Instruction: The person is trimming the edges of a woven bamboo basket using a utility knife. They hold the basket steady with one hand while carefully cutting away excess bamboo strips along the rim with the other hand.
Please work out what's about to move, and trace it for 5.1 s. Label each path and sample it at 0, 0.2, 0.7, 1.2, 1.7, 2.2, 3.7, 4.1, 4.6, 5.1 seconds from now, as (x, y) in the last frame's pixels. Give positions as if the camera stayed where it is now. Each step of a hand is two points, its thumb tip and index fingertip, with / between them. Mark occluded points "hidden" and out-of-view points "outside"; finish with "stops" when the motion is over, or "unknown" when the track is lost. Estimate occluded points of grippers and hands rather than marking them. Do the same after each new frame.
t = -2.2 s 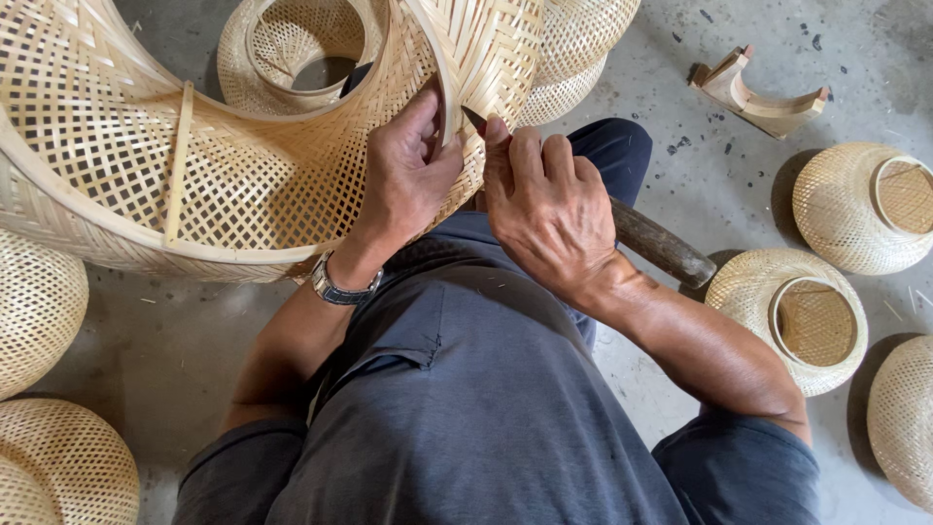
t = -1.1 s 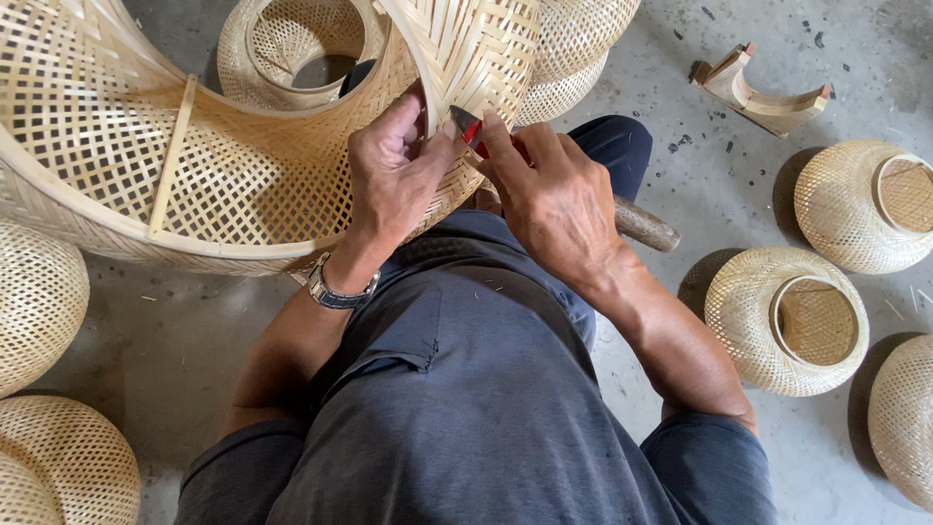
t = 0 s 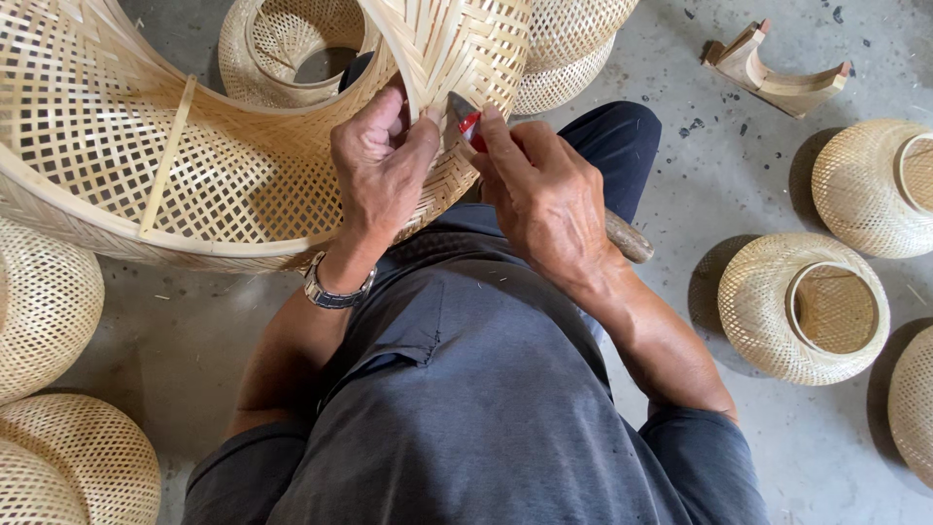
large woven bamboo basket: (265, 146) (267, 147) (266, 149) (264, 152) (247, 148) (245, 127) (268, 127) (270, 126) stops
knife with red band and long handle: (474, 128) (470, 131) (467, 124) (458, 122) (511, 133) (506, 138) (483, 148) (485, 147) (495, 142) (483, 150)
left hand: (430, 114)/(438, 101) (429, 113)/(439, 90) (433, 118)/(441, 113) (428, 120)/(437, 112) (392, 93)/(395, 110) (405, 66)/(399, 101) (446, 133)/(465, 71) stops
right hand: (473, 161)/(482, 109) (471, 162)/(482, 110) (471, 159)/(482, 109) (464, 154)/(463, 101) (505, 155)/(518, 113) (494, 162)/(503, 118) (484, 173)/(491, 124) (485, 176)/(494, 124) (498, 174)/(506, 122) (484, 177)/(489, 130)

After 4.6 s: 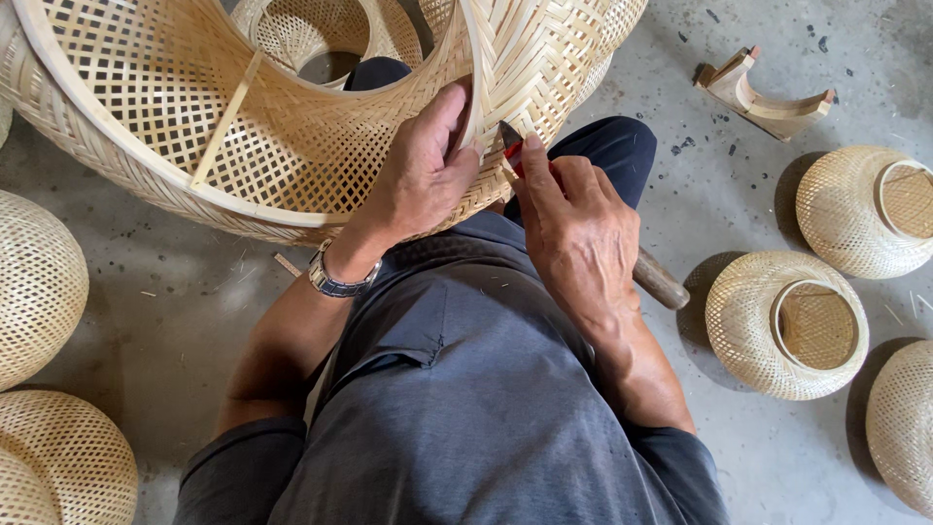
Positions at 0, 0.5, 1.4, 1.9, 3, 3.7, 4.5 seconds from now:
knife with red band and long handle: (515, 153) (504, 160) (496, 151) (503, 155) (477, 137) (491, 147) (478, 130)
left hand: (476, 140)/(494, 88) (471, 143)/(491, 88) (467, 144)/(488, 78) (472, 138)/(484, 70) (449, 142)/(461, 60) (444, 132)/(451, 41) (453, 134)/(455, 43)
right hand: (515, 184)/(528, 135) (501, 186)/(511, 141) (497, 180)/(505, 131) (504, 182)/(505, 141) (493, 176)/(492, 117) (495, 181)/(502, 130) (494, 178)/(491, 109)

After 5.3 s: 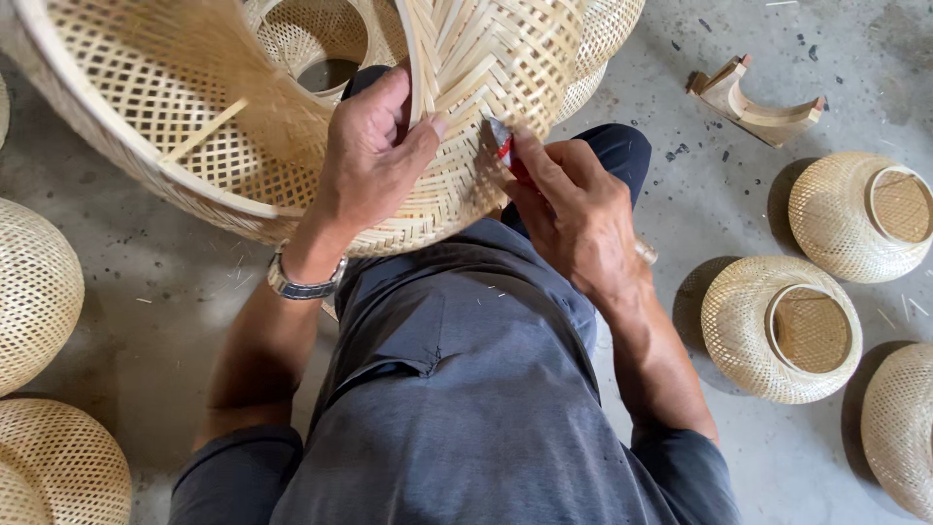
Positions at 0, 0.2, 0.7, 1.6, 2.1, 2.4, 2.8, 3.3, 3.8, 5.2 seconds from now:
large woven bamboo basket: (299, 124) (332, 123) (346, 134) (348, 138) (353, 140) (353, 141) (354, 142) (353, 148) (350, 150) (341, 153)
knife with red band and long handle: (509, 152) (527, 161) (547, 165) (540, 151) (548, 149) (549, 145) (554, 162) (515, 204) (514, 202) (509, 198)
left hand: (442, 119)/(457, 80) (456, 129)/(476, 93) (486, 149)/(514, 114) (487, 167)/(520, 115) (484, 174)/(507, 140) (483, 176)/(507, 139) (478, 178)/(511, 125) (478, 179)/(517, 129) (485, 185)/(520, 131) (479, 173)/(504, 125)
right hand: (505, 187)/(520, 126) (525, 184)/(533, 136) (549, 191)/(553, 142) (551, 164)/(536, 144) (556, 153)/(532, 139) (555, 150)/(542, 131) (564, 194)/(564, 160) (536, 241)/(526, 184) (544, 238)/(527, 181) (518, 234)/(519, 176)

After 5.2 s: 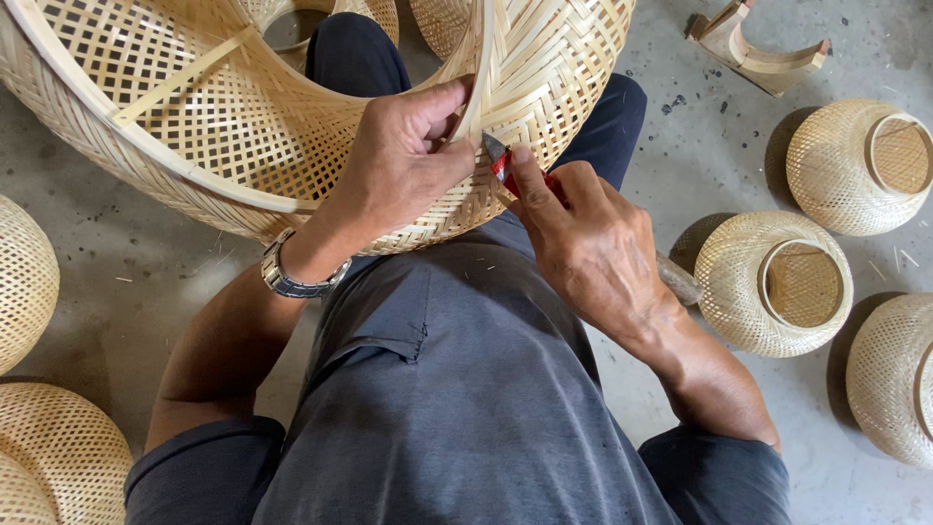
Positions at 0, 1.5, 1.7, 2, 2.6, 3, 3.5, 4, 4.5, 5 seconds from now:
knife with red band and long handle: (504, 166) (497, 158) (499, 161) (493, 155) (497, 154) (501, 159) (527, 162) (518, 154) (544, 136) (541, 141)
left hand: (472, 139)/(499, 84) (469, 135)/(490, 80) (467, 139)/(491, 92) (468, 137)/(492, 79) (468, 143)/(494, 91) (466, 141)/(494, 91) (468, 136)/(482, 121) (468, 132)/(482, 112) (472, 137)/(486, 121) (474, 143)/(486, 137)
right hand: (515, 206)/(516, 142) (504, 195)/(510, 137) (504, 200)/(506, 143) (496, 189)/(500, 136) (510, 180)/(507, 140) (514, 187)/(508, 144) (522, 184)/(530, 134) (518, 187)/(530, 133) (562, 164)/(546, 130) (557, 155)/(528, 128)

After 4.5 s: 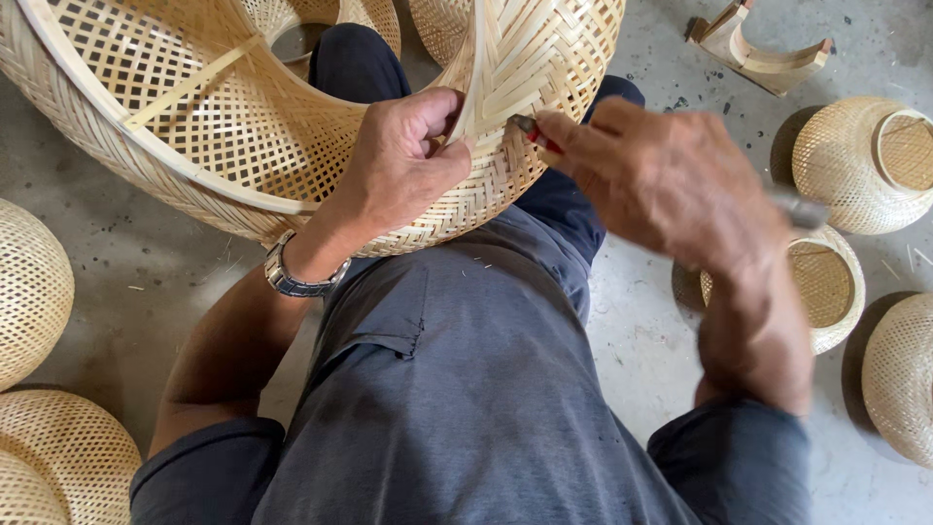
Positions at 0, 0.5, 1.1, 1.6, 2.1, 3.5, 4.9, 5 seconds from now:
large woven bamboo basket: (312, 121) (315, 119) (318, 120) (311, 118) (313, 115) (278, 120) stops
knife with red band and long handle: (542, 137) (540, 142) (533, 142) (619, 109) (599, 133) (537, 143) (497, 162) (520, 175)
left hand: (472, 139)/(485, 123) (474, 145)/(486, 139) (477, 151)/(488, 142) (466, 140)/(476, 134) (474, 116)/(448, 143) (429, 74)/(453, 31) (449, 135)/(453, 112) (450, 130)/(443, 109)
right hand: (561, 165)/(545, 132) (555, 156)/(527, 130) (545, 153)/(513, 130) (605, 140)/(601, 88) (594, 146)/(599, 103) (525, 156)/(546, 114) (508, 192)/(509, 145) (526, 204)/(533, 155)

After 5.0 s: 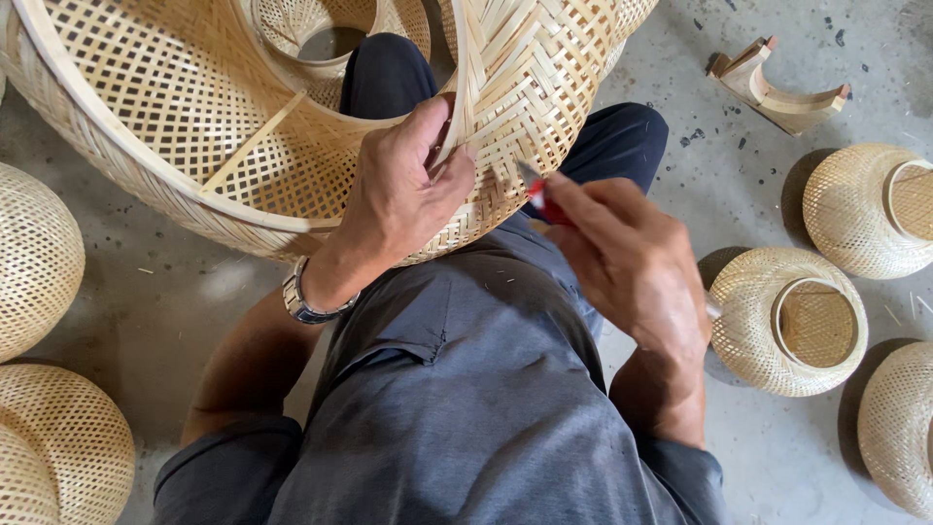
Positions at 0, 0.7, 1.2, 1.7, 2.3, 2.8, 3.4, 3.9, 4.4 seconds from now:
large woven bamboo basket: (303, 125) (314, 122) (314, 120) (308, 113) (310, 108) (312, 108) (301, 101) stops
knife with red band and long handle: (541, 195) (599, 198) (587, 205) (526, 187) (597, 149) (597, 142) (631, 142) (578, 134) (546, 153)
left hand: (472, 145)/(467, 124) (475, 142)/(448, 138) (477, 146)/(449, 150) (481, 153)/(447, 153) (480, 155)/(447, 158) (480, 156)/(448, 157) (450, 121)/(407, 140) (461, 148)/(429, 147) (462, 158)/(432, 151)
right hand: (545, 224)/(555, 176) (581, 224)/(608, 178) (543, 222)/(582, 147) (494, 205)/(518, 119) (536, 146)/(553, 100) (526, 139)/(547, 101) (608, 133)/(613, 99) (545, 108)/(561, 87) (548, 113)/(561, 81)

